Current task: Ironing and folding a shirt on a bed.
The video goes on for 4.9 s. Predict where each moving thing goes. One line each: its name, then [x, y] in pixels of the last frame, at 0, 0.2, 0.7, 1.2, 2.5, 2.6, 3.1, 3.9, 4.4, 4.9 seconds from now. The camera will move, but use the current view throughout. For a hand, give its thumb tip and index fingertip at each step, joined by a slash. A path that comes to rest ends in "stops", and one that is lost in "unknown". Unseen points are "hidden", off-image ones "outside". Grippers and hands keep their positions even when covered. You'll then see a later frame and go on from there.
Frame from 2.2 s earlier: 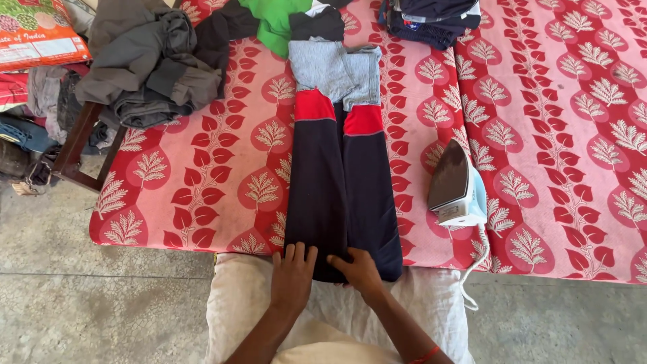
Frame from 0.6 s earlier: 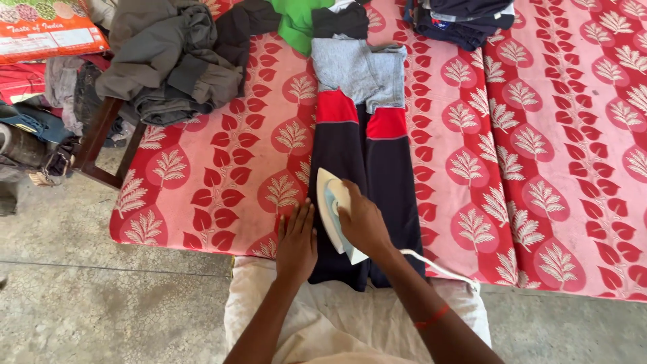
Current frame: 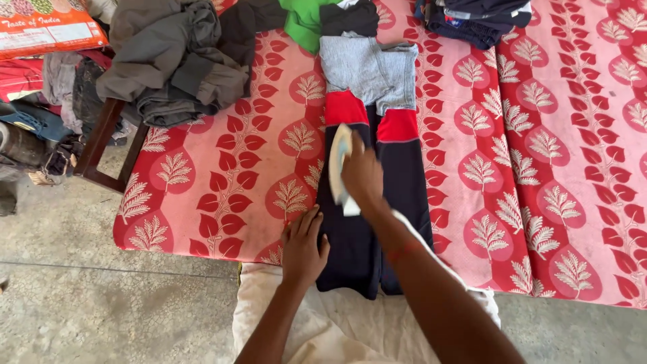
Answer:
white and blue clothes iron: [345, 170] [344, 189] [337, 234] [347, 178] [344, 214] [348, 237] [421, 257] [523, 206] stops
left hand: [324, 236]/[320, 215] [318, 228]/[318, 213] [302, 214]/[308, 201] [327, 212]/[324, 187] [317, 202]/[316, 185] [314, 202]/[314, 184] [319, 222]/[311, 201] [318, 260]/[303, 252] [319, 265]/[305, 259] [304, 244]/[311, 246]
right hand: [346, 155]/[356, 131] [345, 178]/[355, 152] [334, 247]/[339, 216] [353, 168]/[359, 143] [343, 220]/[349, 192] [342, 255]/[347, 223] [444, 257]/[448, 243] [437, 256]/[441, 253] [419, 276]/[438, 276] [445, 248]/[437, 253]

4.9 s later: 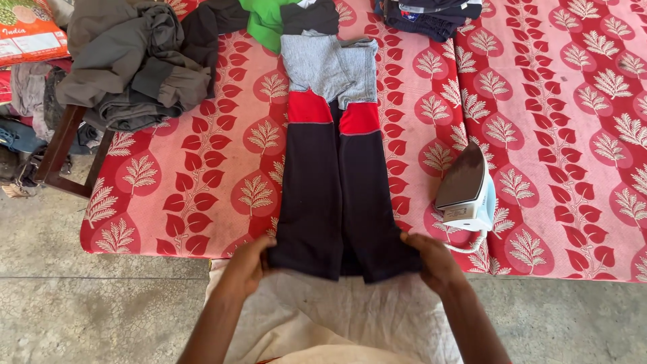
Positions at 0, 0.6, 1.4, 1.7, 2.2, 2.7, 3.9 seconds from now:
navy, red and grey shirt: [337, 157] [335, 134] [336, 148] [337, 145] [336, 146] [335, 138] [335, 138]
white and blue clothes iron: [466, 190] [466, 190] [466, 190] [466, 190] [466, 190] [466, 190] [367, 206]
left hand: [272, 241]/[280, 243] [284, 186]/[276, 190] [294, 204]/[278, 202] [295, 175]/[289, 168] [298, 179]/[291, 171] [336, 197]/[333, 172] [347, 207]/[346, 180]
right hand: [406, 236]/[399, 242] [395, 187]/[401, 194] [387, 202]/[398, 201] [386, 179]/[396, 167] [382, 173]/[386, 164] [439, 168]/[450, 152] [367, 193]/[381, 166]

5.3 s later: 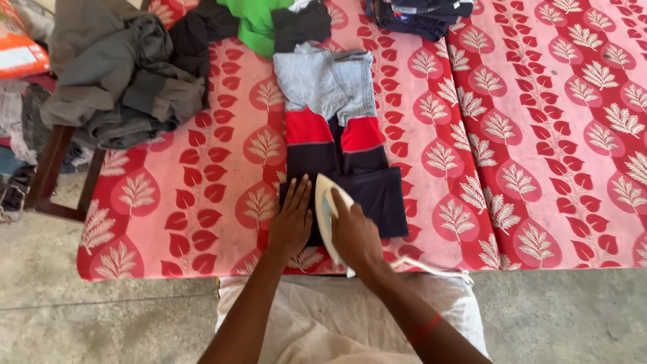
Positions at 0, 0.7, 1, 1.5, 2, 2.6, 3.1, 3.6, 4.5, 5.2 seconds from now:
navy, red and grey shirt: [336, 148] [336, 148] [336, 148] [336, 148] [336, 148] [336, 148] [336, 148] [343, 167] [335, 159] [337, 170]
white and blue clothes iron: [333, 217] [319, 222] [331, 246] [384, 193] [452, 184] [490, 199] stops
left hand: [310, 211]/[308, 182] [291, 198]/[293, 172] [295, 198]/[294, 173] [337, 211]/[335, 185] [343, 217]/[336, 187] [317, 246]/[329, 218] [299, 247]/[308, 221] [293, 210]/[283, 211] [301, 194]/[281, 179] [327, 204]/[321, 178]
right hand: [332, 214]/[335, 185] [316, 221]/[318, 191] [332, 234]/[332, 204] [385, 190]/[391, 164] [471, 176]/[474, 176] [406, 241]/[397, 217] [410, 242]/[406, 229] [423, 206]/[420, 199] [377, 188]/[395, 177] [351, 199]/[365, 175]

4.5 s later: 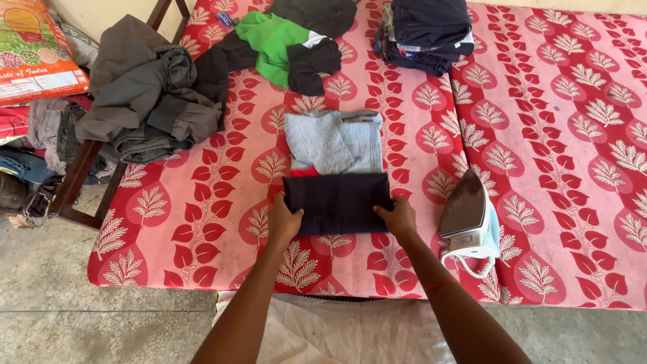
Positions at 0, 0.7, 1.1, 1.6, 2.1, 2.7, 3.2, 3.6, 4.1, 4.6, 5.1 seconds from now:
white and blue clothes iron: [469, 215] [469, 215] [469, 215] [469, 215] [471, 220] [353, 216] [342, 210] [345, 207] [346, 211] [354, 221] [378, 214]
left hand: [302, 209]/[284, 193] [324, 218]/[319, 193] [327, 224]/[311, 192] [319, 222]/[297, 194] [335, 225]/[322, 195] [328, 222]/[323, 195] stops
right hand: [376, 205]/[394, 196] [347, 213]/[361, 191] [333, 219]/[348, 189] [439, 209]/[456, 196] [492, 229]/[500, 230] [360, 208]/[367, 185] [345, 201]/[350, 180] [351, 200]/[356, 179] [350, 201]/[357, 179] [358, 210]/[369, 187] [385, 203]/[396, 183]

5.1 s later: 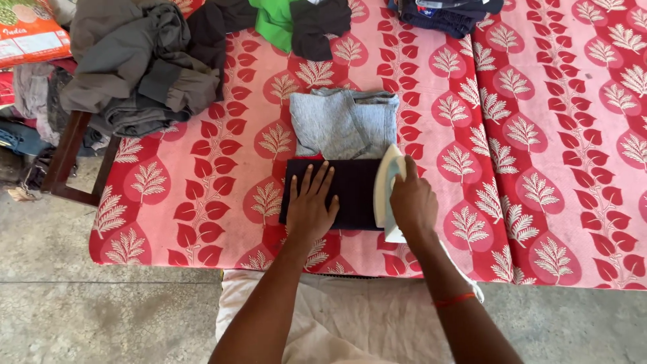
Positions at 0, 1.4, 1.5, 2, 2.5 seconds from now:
navy, red and grey shirt: [343, 159] [343, 159] [343, 159] [350, 178] [353, 154]
white and blue clothes iron: [391, 192] [473, 193] [481, 202] stops
left hand: [335, 196]/[330, 168] [334, 233]/[333, 192] [324, 230]/[332, 196] [298, 235]/[309, 212] [303, 131]/[290, 129]
right hand: [398, 179]/[412, 159] [486, 193]/[489, 180] [408, 220]/[418, 195] [403, 239]/[402, 224] [414, 137]/[419, 127]

